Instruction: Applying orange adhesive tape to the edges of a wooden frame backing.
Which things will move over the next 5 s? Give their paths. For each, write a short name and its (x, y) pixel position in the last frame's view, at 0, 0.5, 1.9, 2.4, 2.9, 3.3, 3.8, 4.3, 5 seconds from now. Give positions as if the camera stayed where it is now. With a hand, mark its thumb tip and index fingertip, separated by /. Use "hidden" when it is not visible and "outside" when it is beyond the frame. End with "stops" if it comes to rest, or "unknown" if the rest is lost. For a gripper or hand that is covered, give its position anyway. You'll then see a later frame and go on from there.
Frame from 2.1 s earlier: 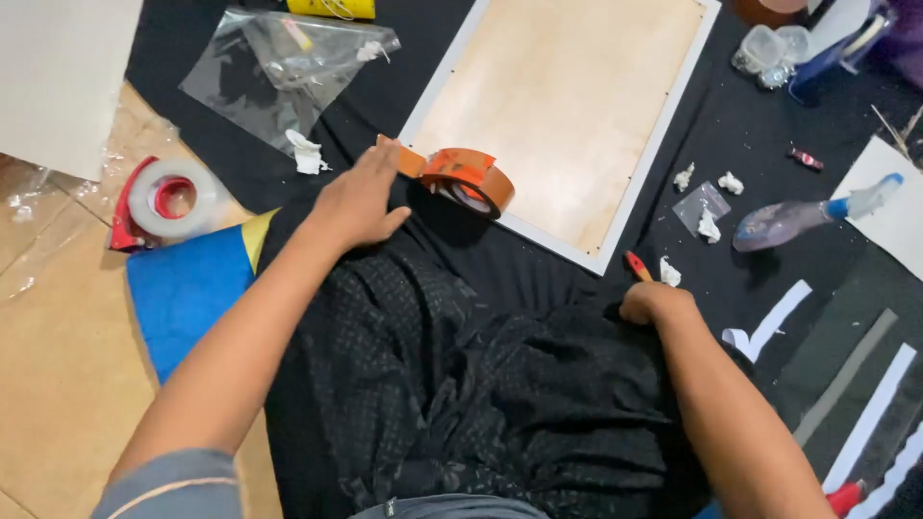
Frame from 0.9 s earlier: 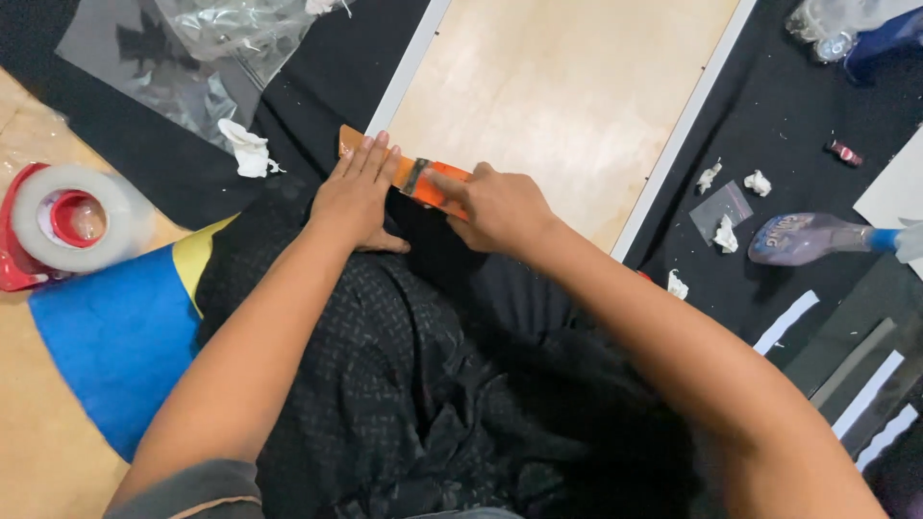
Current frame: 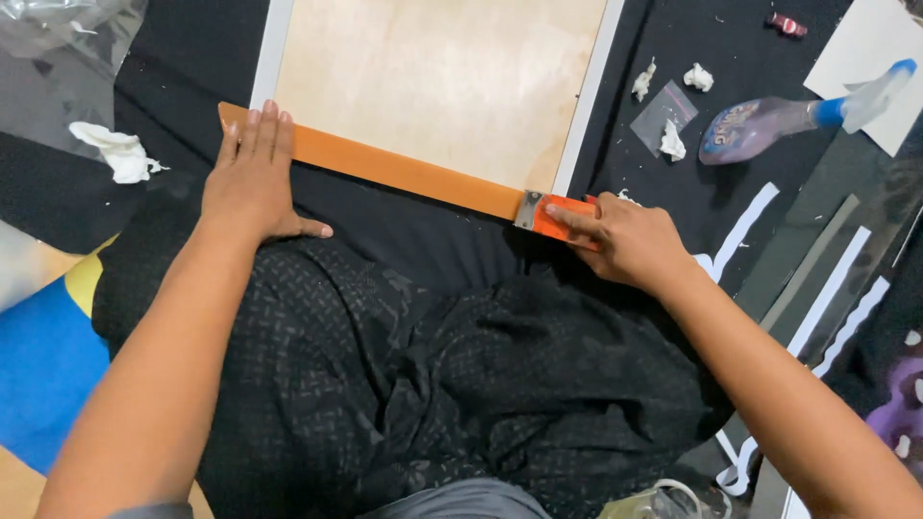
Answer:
orange tape dispenser with brown tape roll: (567, 219) (565, 215) (564, 214) (572, 218) (567, 224) (575, 226) (605, 232) stops
long strip of orange tape: (378, 166) (375, 164) (373, 163) (377, 164) (382, 165) (383, 166) (381, 164) (377, 161) (358, 153)
crumpled white tissue: (631, 210) (631, 210) (631, 210) (631, 210) (631, 210) (631, 210) (631, 210) (637, 203) (667, 222)
left hand: (328, 236)/(285, 119) (329, 235)/(284, 118) (338, 235)/(284, 114) (518, 273)/(482, 168) (474, 258)/(445, 169) (477, 248)/(423, 155) (537, 271)/(525, 191) (536, 265)/(523, 189) (519, 275)/(506, 182)
right hand: (576, 248)/(556, 216) (573, 244)/(551, 212) (569, 234)/(545, 207) (575, 241)/(547, 209) (578, 240)/(550, 208) (576, 241)/(549, 206) (646, 169)/(625, 173) (665, 208)/(645, 202) (644, 232)/(645, 235)

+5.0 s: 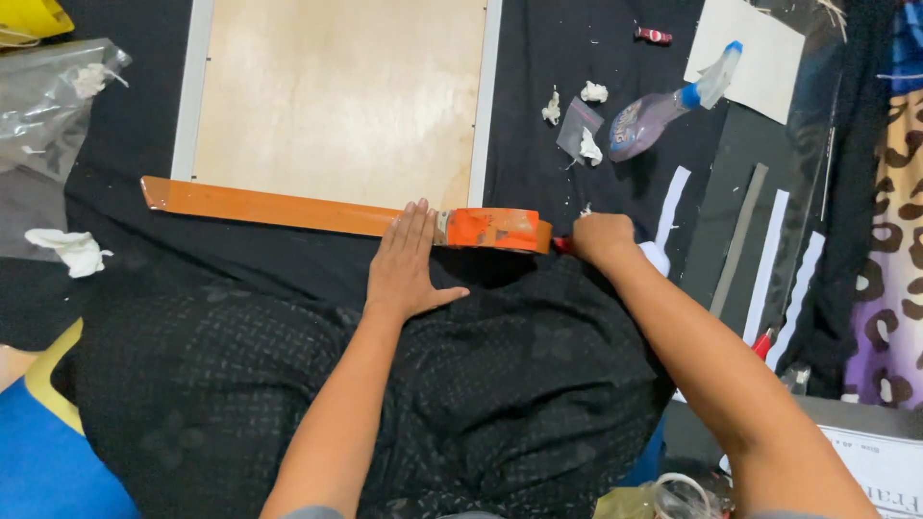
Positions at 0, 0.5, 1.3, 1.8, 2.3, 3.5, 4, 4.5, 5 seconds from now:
orange tape dispenser with brown tape roll: (496, 231) (496, 231) (496, 231) (472, 234) (478, 234) (514, 239) stops
long strip of orange tape: (291, 211) (289, 212) (287, 212) (285, 214) (289, 214) (308, 218) stops
crumpled white tissue: (577, 217) (595, 226) (595, 226) (595, 226) (595, 226) hidden hidden hidden hidden
left hand: (465, 295)/(433, 212) (465, 300)/(434, 215) (463, 301)/(433, 214) (466, 301)/(434, 216) (465, 302)/(432, 214) (464, 301)/(432, 216) (474, 278)/(425, 212) (472, 252)/(464, 252) (449, 255)/(452, 256)
right hand: (579, 236)/(583, 239) (564, 169)/(538, 181) (559, 218)/(558, 244) (494, 254)/(465, 210) (509, 261)/(481, 227) (555, 263)/(521, 234) (551, 265)/(525, 233) (544, 259)/(519, 226) (545, 257)/(522, 225)

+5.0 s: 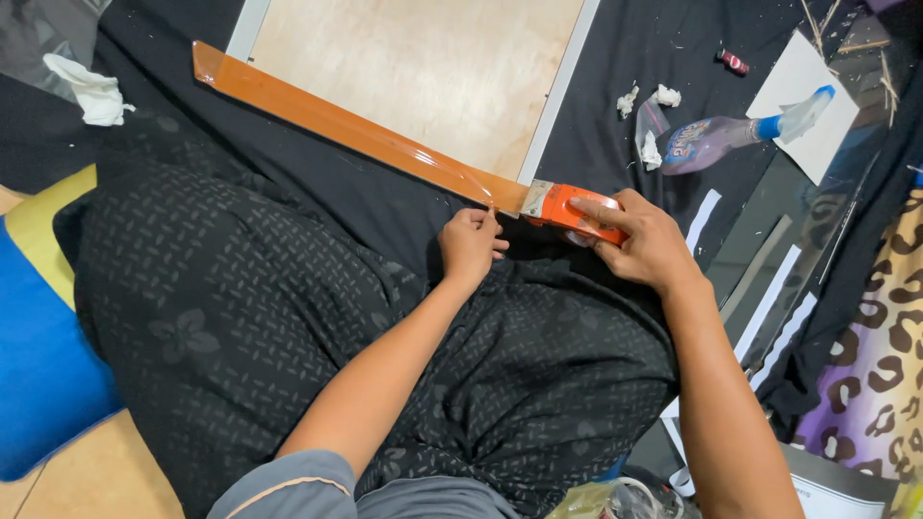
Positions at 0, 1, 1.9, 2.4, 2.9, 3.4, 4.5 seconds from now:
long strip of orange tape: (359, 134) (365, 138) (374, 140) (386, 150) (384, 148) (384, 148) (371, 141)
orange tape scrap with white paper bit: (490, 211) (492, 212) (392, 163) (76, 74) (33, 105) (25, 182) (50, 181)
left hand: (492, 216)/(490, 218) (491, 222)/(490, 230) (402, 166)/(397, 167) (104, 79)/(102, 98) (47, 112)/(49, 118) (14, 140)/outside (485, 246)/(472, 157)

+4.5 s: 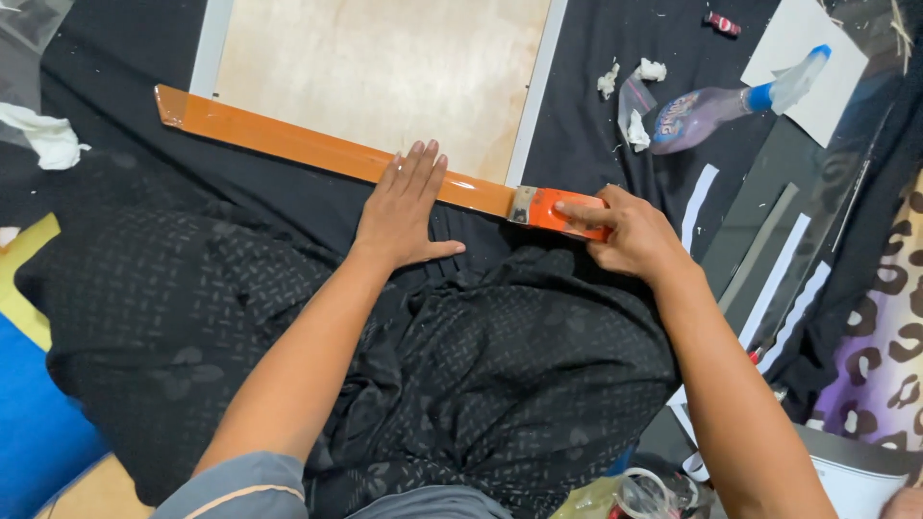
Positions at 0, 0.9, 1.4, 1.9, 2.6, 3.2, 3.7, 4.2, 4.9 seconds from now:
orange tape dispenser with brown tape roll: (565, 213) (562, 212) (560, 212) (557, 212) (560, 212) (563, 213) (562, 213) (547, 206) (577, 210)
left hand: (467, 251)/(444, 160) (463, 256)/(444, 160) (464, 256)/(444, 160) (468, 256)/(442, 159) (514, 273)/(528, 194) (496, 267)/(537, 196) (505, 276)/(533, 196) (502, 273)/(513, 195) (496, 275)/(514, 192)
right hand: (589, 243)/(566, 214) (594, 243)/(563, 217) (589, 241)/(555, 211) (579, 244)/(569, 233) (587, 240)/(555, 214) (585, 243)/(579, 238) (581, 241)/(577, 240) (570, 230)/(546, 213) (535, 214)/(537, 201)

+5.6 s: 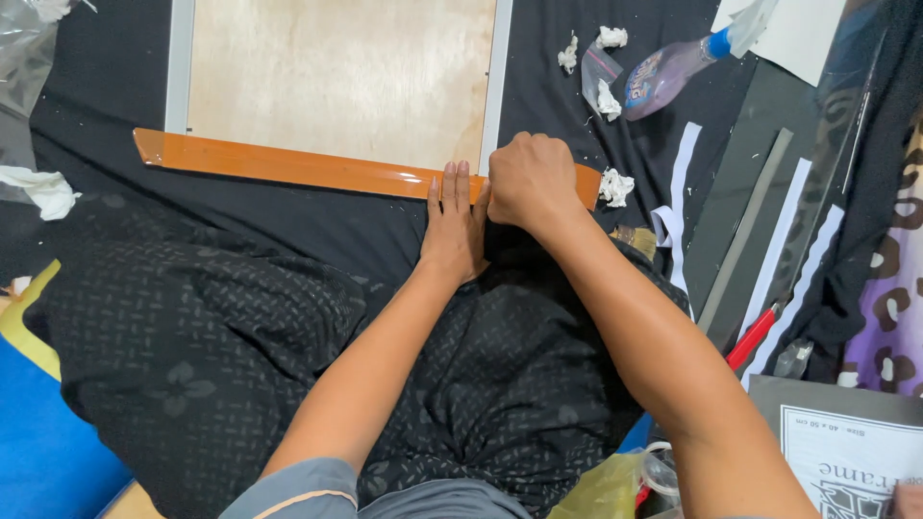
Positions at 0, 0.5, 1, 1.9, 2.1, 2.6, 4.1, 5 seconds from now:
orange tape dispenser with brown tape roll: (548, 186) (548, 182) (560, 125) (562, 65) (523, 89) (562, 166) (556, 179) (556, 179)
left hand: (481, 254)/(490, 179) (485, 249)/(489, 181) (496, 235)/(471, 174) (498, 228)/(484, 161) (502, 249)/(488, 183) (368, 241)/(323, 175) (331, 210)/(249, 153) (346, 212)/(282, 149)
right hand: (501, 185)/(516, 184) (499, 186)/(513, 185) (558, 141)/(553, 115) (551, 96)/(577, 40) (516, 122)/(540, 57) (531, 185)/(540, 143) (401, 225)/(445, 181) (360, 242)/(372, 179)

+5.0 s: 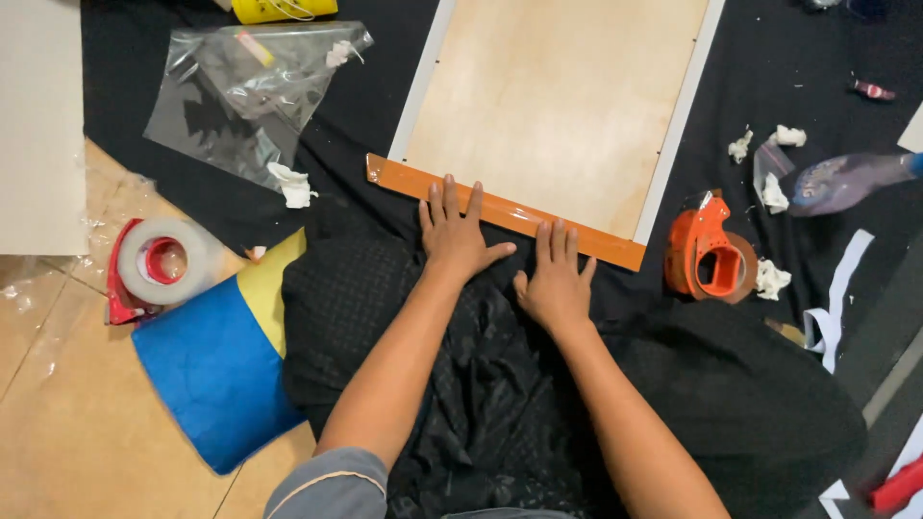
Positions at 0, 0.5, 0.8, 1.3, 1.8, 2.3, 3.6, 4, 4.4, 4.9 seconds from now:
red utility knife: (900, 486) (900, 486) (906, 480) outside outside (457, 235) (386, 221) (385, 230) (383, 252) (792, 270)
small orange tape end piece: hidden hidden hidden hidden hidden hidden (372, 179) (371, 178) (366, 174) (342, 140)
left hand: (516, 251)/(474, 188) (473, 184)/(436, 150) (463, 190)/(434, 191) unknown
right hand: (521, 279)/(543, 227) outside (908, 468)/(911, 498) outside outside (450, 226)/(452, 231) (376, 209)/(390, 218) (373, 218)/(387, 227) (360, 234)/(378, 245) (764, 278)/(788, 281)

